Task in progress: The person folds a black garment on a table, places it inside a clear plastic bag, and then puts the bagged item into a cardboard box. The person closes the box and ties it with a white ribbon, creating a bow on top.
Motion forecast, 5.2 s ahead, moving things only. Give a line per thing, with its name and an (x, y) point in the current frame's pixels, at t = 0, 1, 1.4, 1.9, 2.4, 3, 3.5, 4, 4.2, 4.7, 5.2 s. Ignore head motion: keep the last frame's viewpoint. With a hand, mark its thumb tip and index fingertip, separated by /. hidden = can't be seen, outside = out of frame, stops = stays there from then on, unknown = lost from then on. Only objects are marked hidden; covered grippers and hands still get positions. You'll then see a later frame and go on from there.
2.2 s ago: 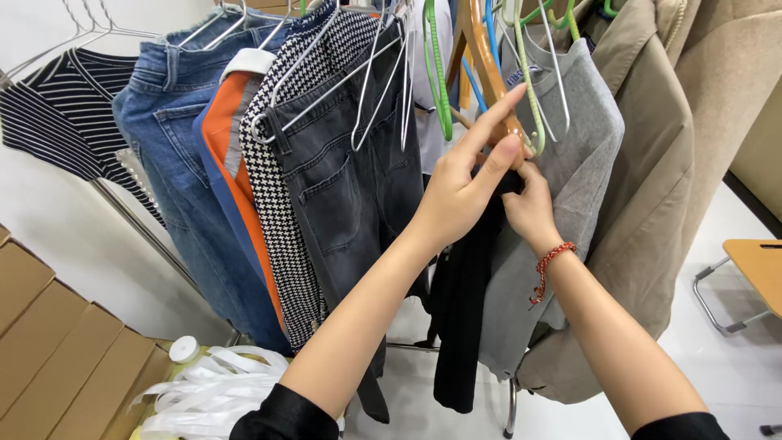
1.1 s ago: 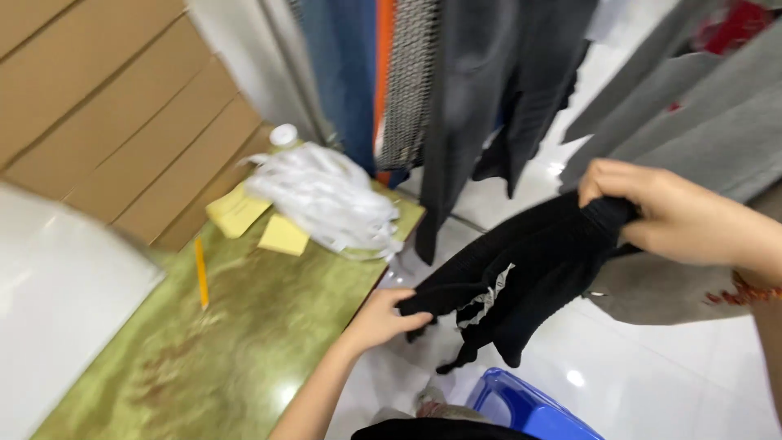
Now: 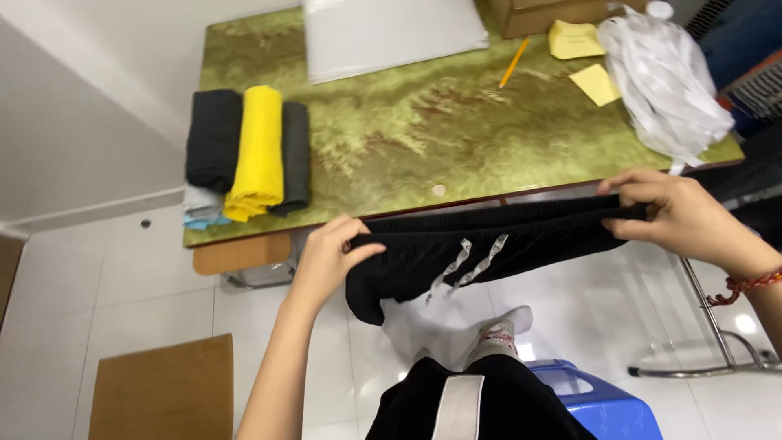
black pants: (470, 248) (453, 189) (470, 184) (496, 176) (507, 172) (501, 135) (440, 72) (411, 46) (409, 52) (406, 67) (407, 66)
left hand: (382, 249)/(366, 244) (467, 214)/(450, 168) (485, 229)/(496, 164) (404, 229)/(406, 231) (393, 241)/(387, 220) (359, 208)/(353, 208) (350, 153)/(344, 162) (344, 83)/(338, 77) (345, 78)/(340, 77) (351, 88)/(353, 92) (393, 98)/(386, 93)
right hand: (608, 228)/(634, 222) (465, 204)/(471, 170) (501, 179)/(527, 123) (567, 50)/(574, 20) (638, 14)/outside outside outside outside outside (397, 3)/outside (390, 5)/outside

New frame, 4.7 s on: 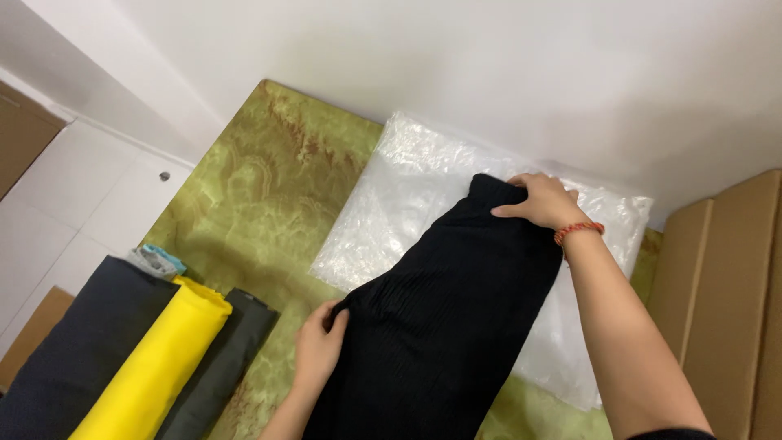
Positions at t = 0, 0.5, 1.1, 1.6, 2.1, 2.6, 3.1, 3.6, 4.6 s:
black pants: (440, 324) (439, 330) (435, 355) (412, 394) (395, 430) outside outside outside outside
left hand: (343, 312)/(349, 306) (394, 355)/(389, 340) (386, 358)/(383, 341) (386, 370)/(392, 339) (391, 376)/(387, 350) (370, 346)/(364, 341) (359, 363)/(350, 333) outside/(345, 376) (344, 425)/(358, 397)
right hand: (494, 213)/(506, 186) (480, 211)/(491, 187) (466, 251)/(475, 234) (453, 304)/(436, 283) (439, 340)/(433, 309) (440, 368)/(452, 332) outside/(401, 414) outside/(413, 420) (419, 429)/(437, 396)

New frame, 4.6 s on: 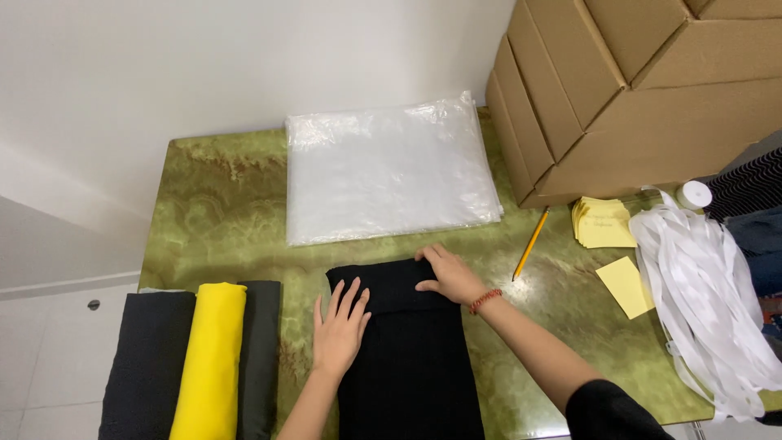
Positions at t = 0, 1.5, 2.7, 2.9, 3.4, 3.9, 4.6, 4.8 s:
black pants: (406, 348) (405, 387) (406, 340) (399, 349) (405, 355) (406, 347) (401, 330) (399, 343)
left hand: (368, 314)/(368, 291) (373, 364)/(371, 310) (370, 288)/(377, 260) (368, 316)/(377, 284) (371, 306)/(373, 283) (366, 315)/(381, 278) (374, 304)/(383, 279) (368, 336)/(383, 316)
right hand: (417, 288)/(417, 262) (406, 360)/(408, 302) (417, 291)/(407, 260) (404, 318)/(403, 289) (410, 309)/(421, 276) (407, 312)/(424, 276) (421, 317)/(424, 289) (428, 351)/(422, 328)

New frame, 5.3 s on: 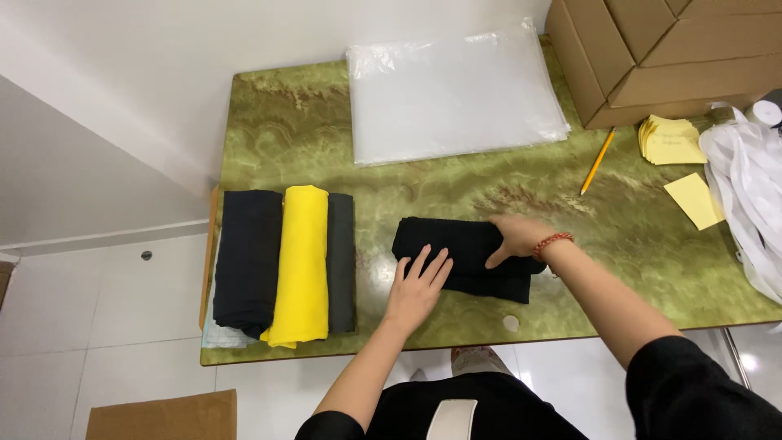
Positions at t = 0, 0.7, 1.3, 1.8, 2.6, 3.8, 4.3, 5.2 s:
black pants: (468, 254) (477, 276) (572, 275) (652, 243) (639, 240) (704, 234) (677, 223) (677, 223)
left hand: (432, 278)/(452, 262) (443, 318)/(460, 255) (570, 334)/(565, 275) (670, 309)/(673, 279) (684, 209)/(668, 191) (699, 184)/(702, 140) outside outside
right hand: (486, 269)/(487, 228) (497, 284)/(481, 254) (594, 265)/(565, 235) (637, 242)/(644, 191) (661, 219)/(674, 189) (735, 172)/outside unknown

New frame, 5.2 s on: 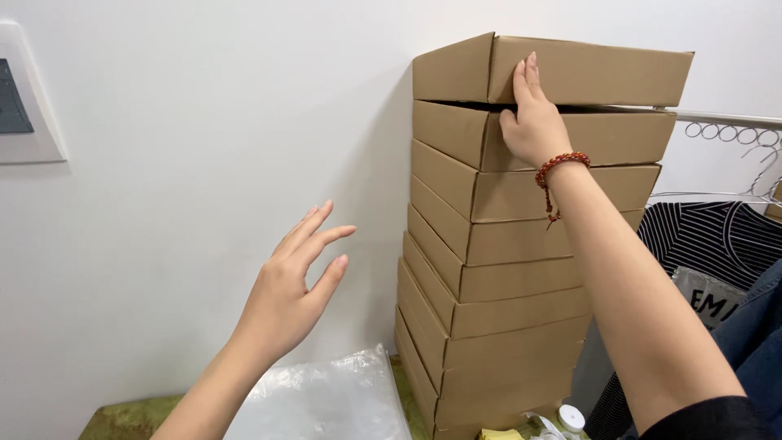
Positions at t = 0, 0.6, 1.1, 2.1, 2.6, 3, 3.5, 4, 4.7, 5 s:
cardboard box: (550, 73) (556, 74) (446, 98) (251, 408) (250, 404) outside outside (306, 375) (314, 381) (315, 382)
clear plastic bag: (324, 403) (324, 403) (324, 403) (324, 403) (324, 403) (324, 403) (324, 403) (324, 403) outside outside
left hand: (342, 259)/(356, 233) (323, 249)/(335, 218) (282, 196)/(250, 146) outside outside outside outside outside outside outside
right hand: (509, 110)/(520, 63) (518, 102)/(525, 34) (420, 129)/(403, 73) outside/(293, 435) (350, 429)/(325, 399) outside outside (371, 405)/(372, 354) (389, 414)/(381, 361) (388, 409)/(383, 360)

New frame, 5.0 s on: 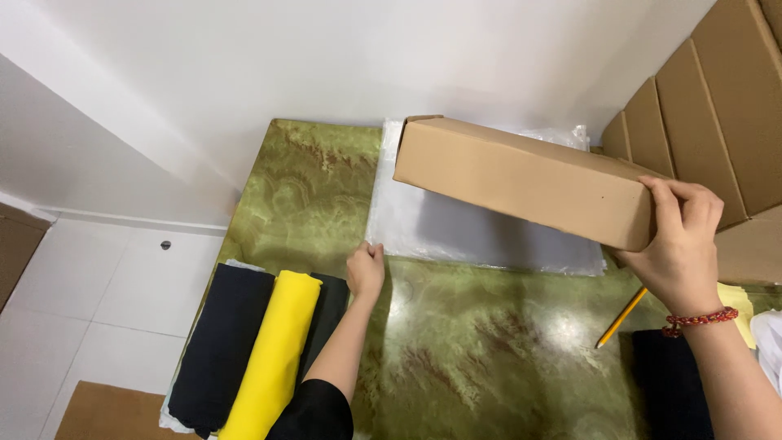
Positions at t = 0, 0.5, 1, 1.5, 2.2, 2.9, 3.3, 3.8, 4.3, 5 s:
cardboard box: (528, 181) (506, 144) (319, 159) (334, 187) (324, 188) stops
clear plastic bag: (485, 222) (439, 300) (419, 328) (454, 380) (500, 379) (567, 381) outside outside outside outside
left hand: (379, 246)/(374, 263) (361, 267)/(361, 259) (428, 346)/(426, 307) (425, 384)/(438, 365) (438, 370)/(431, 372) (453, 284)/(442, 241) (473, 427)/(480, 400) outside outside (476, 437)/(473, 437)
right hand: (613, 239)/(644, 179) (603, 205)/(644, 147) (387, 201)/(371, 158) (411, 282)/(398, 228) (622, 305)/(627, 299) outside outside outside outside outside

